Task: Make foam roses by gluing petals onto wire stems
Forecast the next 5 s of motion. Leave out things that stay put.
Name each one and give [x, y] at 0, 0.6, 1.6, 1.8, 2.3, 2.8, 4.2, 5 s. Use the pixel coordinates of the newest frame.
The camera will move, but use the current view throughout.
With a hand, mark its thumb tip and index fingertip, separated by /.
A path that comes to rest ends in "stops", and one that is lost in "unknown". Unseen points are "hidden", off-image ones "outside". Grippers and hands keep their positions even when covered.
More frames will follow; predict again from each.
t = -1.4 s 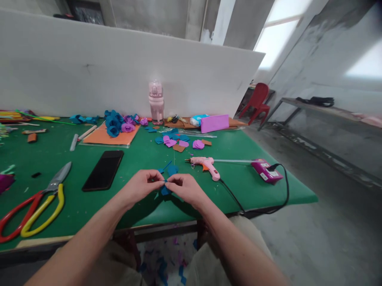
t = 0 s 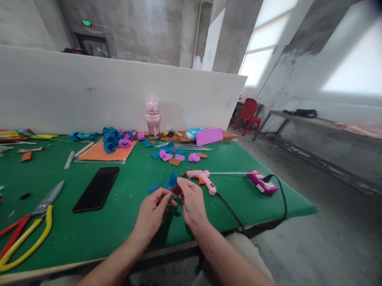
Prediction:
wire stem with blue foam tip: [169, 193] [170, 193] [169, 194] [169, 194] [169, 191] [166, 203] [164, 201] [160, 200]
blue foam petal: [173, 180] [173, 180] [171, 181] [171, 180] [172, 178] [164, 186] [163, 185] [157, 181]
left hand: [173, 193]/[175, 200] [173, 195]/[176, 203] [173, 196]/[176, 201] [174, 195]/[176, 201] [166, 190]/[167, 191] [162, 189]/[165, 189] [163, 190]/[164, 191] [160, 186]/[156, 191]
right hand: [178, 178]/[175, 185] [178, 178]/[176, 186] [176, 181]/[175, 185] [174, 182]/[173, 182] [169, 189]/[171, 178] [163, 196]/[166, 186] [162, 191]/[163, 195] [156, 199]/[156, 199]

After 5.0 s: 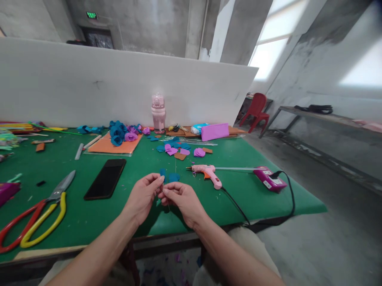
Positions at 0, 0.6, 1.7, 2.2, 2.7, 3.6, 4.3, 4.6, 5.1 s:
wire stem with blue foam tip: [165, 191] [165, 189] [161, 187] [165, 184] [164, 188] [161, 189] [162, 187] [156, 174] [158, 190]
blue foam petal: [163, 172] [164, 172] [159, 173] [164, 170] [162, 173] [159, 173] [161, 172] [154, 160] [167, 180]
left hand: [166, 178]/[163, 182] [166, 178]/[169, 180] [165, 179]/[157, 183] [159, 173]/[162, 172] [167, 181]/[164, 184] [161, 174]/[163, 181] [167, 180]/[167, 182] [161, 173]/[160, 176] [165, 189]/[164, 188]
right hand: [163, 189]/[162, 190] [164, 189]/[162, 190] [162, 191]/[161, 193] [165, 188]/[163, 191] [164, 191]/[161, 195] [162, 195]/[160, 199] [164, 191]/[161, 195] [167, 186]/[167, 186] [188, 186]/[181, 192]

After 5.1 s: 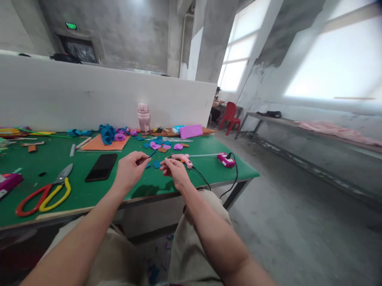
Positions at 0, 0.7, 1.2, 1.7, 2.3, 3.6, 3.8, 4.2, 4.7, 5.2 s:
wire stem with blue foam tip: [146, 161] [152, 166] [154, 167] [154, 168] [152, 168] [150, 166] [145, 161] [148, 163] [155, 166] [159, 168]
blue foam petal: [152, 155] [159, 162] [160, 166] [160, 166] [159, 167] [156, 165] [149, 157] [149, 156] [155, 160] [160, 161]
left hand: [151, 160]/[150, 161] [155, 165]/[156, 165] [156, 168]/[158, 167] [156, 168]/[156, 169] [155, 169]/[157, 170] [151, 167]/[153, 168] [148, 161]/[148, 162] [153, 163]/[150, 164] [158, 167]/[156, 167] [162, 170]/[160, 170]
right hand: [165, 158]/[161, 164] [172, 160]/[170, 163] [168, 163]/[165, 163] [165, 166]/[161, 166] [163, 169]/[160, 169] [168, 172]/[161, 169] [174, 164]/[171, 170] [167, 166]/[161, 166] [163, 164]/[160, 161] [159, 167]/[159, 163]

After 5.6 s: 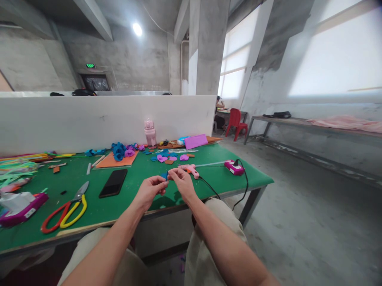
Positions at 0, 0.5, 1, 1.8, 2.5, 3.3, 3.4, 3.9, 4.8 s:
wire stem with blue foam tip: [166, 181] [163, 179] [166, 190] [164, 191] [147, 181] [160, 179] [160, 179] [159, 182] [161, 189]
blue foam petal: [167, 176] [162, 171] [162, 172] [162, 172] [139, 163] [157, 169] stops
left hand: [169, 183]/[167, 184] [166, 178]/[165, 178] [165, 177]/[164, 178] [164, 177]/[161, 178] [144, 169]/[142, 170] [159, 175]/[160, 174] [159, 175]/[160, 175] [160, 178]/[157, 181] [159, 176]/[162, 175]
right hand: [171, 172]/[169, 174] [167, 176]/[163, 175] [168, 175]/[166, 176] [166, 177]/[166, 179] [153, 212]/[152, 212] [160, 186]/[162, 189] [160, 187]/[162, 190] stops

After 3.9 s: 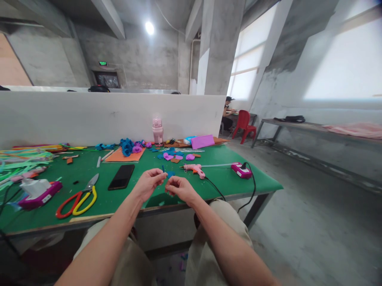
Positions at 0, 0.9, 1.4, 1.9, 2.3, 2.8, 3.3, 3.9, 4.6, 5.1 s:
wire stem with blue foam tip: [167, 179] [168, 185] [168, 185] [167, 175] [171, 175] [171, 176] [174, 174] stops
blue foam petal: [163, 168] [165, 167] [165, 166] [171, 174] [176, 172] [176, 176] [180, 170] [180, 169] [177, 168] [178, 166]
left hand: [168, 175]/[164, 177] [166, 173]/[169, 172] [166, 171]/[168, 173] [170, 174]/[171, 176] [171, 177]/[174, 177] [172, 177]/[174, 176] [173, 177]/[175, 177] [173, 178]/[176, 177] [178, 180]/[176, 182] [177, 181]/[176, 183]
right hand: [165, 186]/[168, 188] [166, 186]/[168, 188] [168, 185]/[169, 188] [173, 176]/[172, 174] [173, 176]/[172, 173] [173, 177]/[171, 175] [177, 174]/[175, 175] [177, 173]/[175, 175] [182, 168]/[175, 170] [178, 170]/[175, 172]

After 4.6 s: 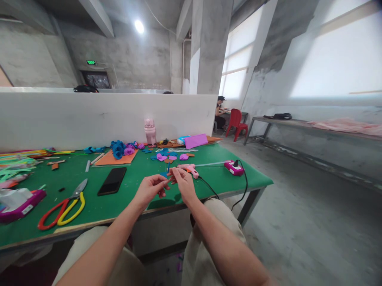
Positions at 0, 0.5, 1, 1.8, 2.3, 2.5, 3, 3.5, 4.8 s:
wire stem with blue foam tip: [167, 180] [167, 178] [167, 178] [138, 189] [144, 179] hidden hidden hidden hidden
blue foam petal: [169, 169] [170, 167] [170, 168] [141, 180] [146, 178] hidden hidden hidden hidden
blue foam petal: hidden hidden hidden [153, 178] [153, 178] [156, 178] [162, 173] [163, 173] [163, 176]
left hand: [170, 181]/[168, 184] [170, 183]/[168, 185] [170, 183]/[168, 186] [143, 183]/[141, 184] [146, 178]/[146, 180] [156, 179]/[155, 178] [161, 171]/[160, 172] [163, 175]/[163, 178] [163, 173]/[161, 178]
right hand: [174, 169]/[168, 171] [170, 172]/[167, 173] [168, 173]/[167, 175] [172, 171]/[170, 175] [178, 168]/[175, 175] [178, 170]/[175, 177] [166, 171]/[166, 168] [164, 173]/[166, 177] [165, 175]/[166, 178]

